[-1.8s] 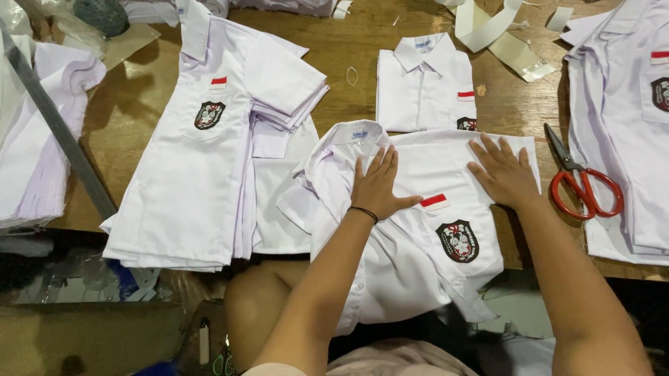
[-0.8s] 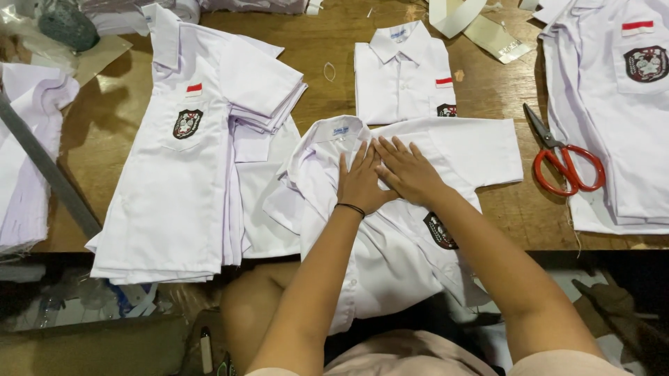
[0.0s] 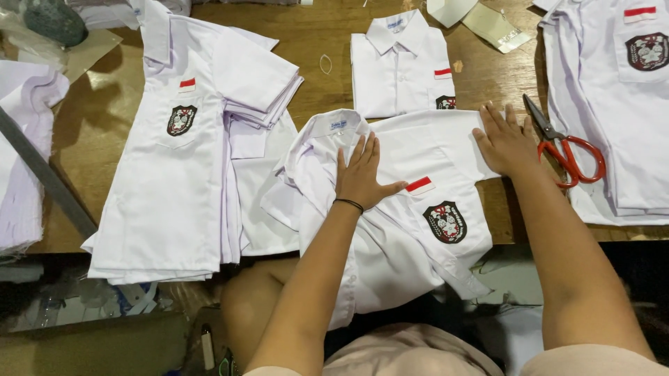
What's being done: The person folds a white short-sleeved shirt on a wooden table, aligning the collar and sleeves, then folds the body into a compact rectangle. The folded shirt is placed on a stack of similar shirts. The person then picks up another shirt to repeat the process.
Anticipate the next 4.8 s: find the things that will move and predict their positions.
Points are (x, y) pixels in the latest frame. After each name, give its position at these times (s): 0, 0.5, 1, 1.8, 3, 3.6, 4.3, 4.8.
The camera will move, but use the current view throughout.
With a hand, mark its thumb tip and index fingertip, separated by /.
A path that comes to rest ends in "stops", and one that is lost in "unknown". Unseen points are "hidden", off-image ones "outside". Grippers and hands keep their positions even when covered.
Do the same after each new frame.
left hand: (407, 185)/(377, 142) (406, 186)/(376, 142) (406, 185)/(376, 143) (403, 186)/(375, 143) (400, 188)/(373, 143) (399, 187)/(370, 143) (353, 167)/(358, 152) (350, 172)/(349, 152)
right hand: (473, 129)/(482, 110) (388, 158)/(384, 131) (432, 147)/(431, 126) (385, 167)/(379, 144) (382, 164)/(377, 142) (453, 143)/(456, 121) (452, 171)/(455, 151) (465, 171)/(465, 157)

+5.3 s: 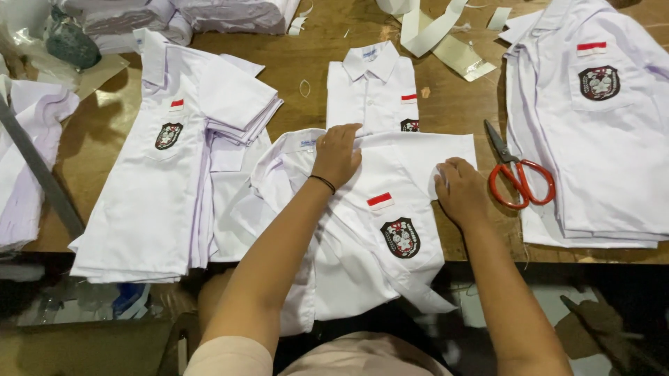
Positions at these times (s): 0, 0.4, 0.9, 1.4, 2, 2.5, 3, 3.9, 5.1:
white short-sleeved shirt with badge: (353, 219) (351, 214) (349, 213) (355, 191) (350, 187) (311, 187) (320, 186) (321, 222) (361, 187)
left hand: (357, 150)/(360, 128) (387, 147)/(380, 134) (384, 130)/(375, 130) (370, 101)/(363, 106) (324, 72)/(318, 79) (273, 49)/(260, 65) (230, 57)/(215, 77) (62, 154)/(51, 128) (337, 125)/(337, 108)
right hand: (437, 175)/(440, 166) (428, 169)/(434, 160) (419, 172)/(427, 160) (417, 181)/(422, 183) (414, 212)/(411, 223) (387, 243)/(376, 230) (426, 230)/(434, 229) (608, 172)/(621, 168) (438, 133)/(447, 118)

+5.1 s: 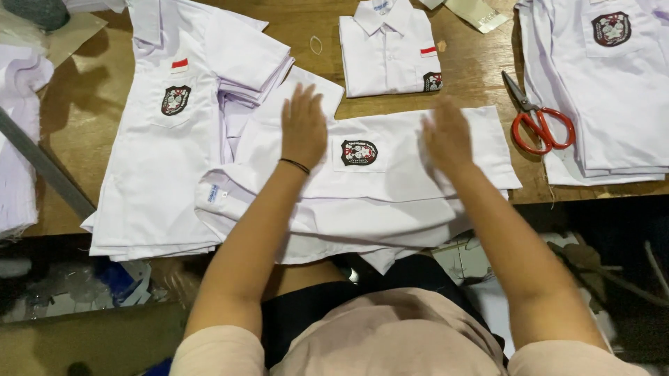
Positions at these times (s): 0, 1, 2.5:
left hand: (321, 115)/(320, 96) (364, 139)/(356, 120) (359, 142)/(351, 121)
right hand: (427, 118)/(435, 102) (464, 127)/(473, 110) (459, 132)/(471, 110)

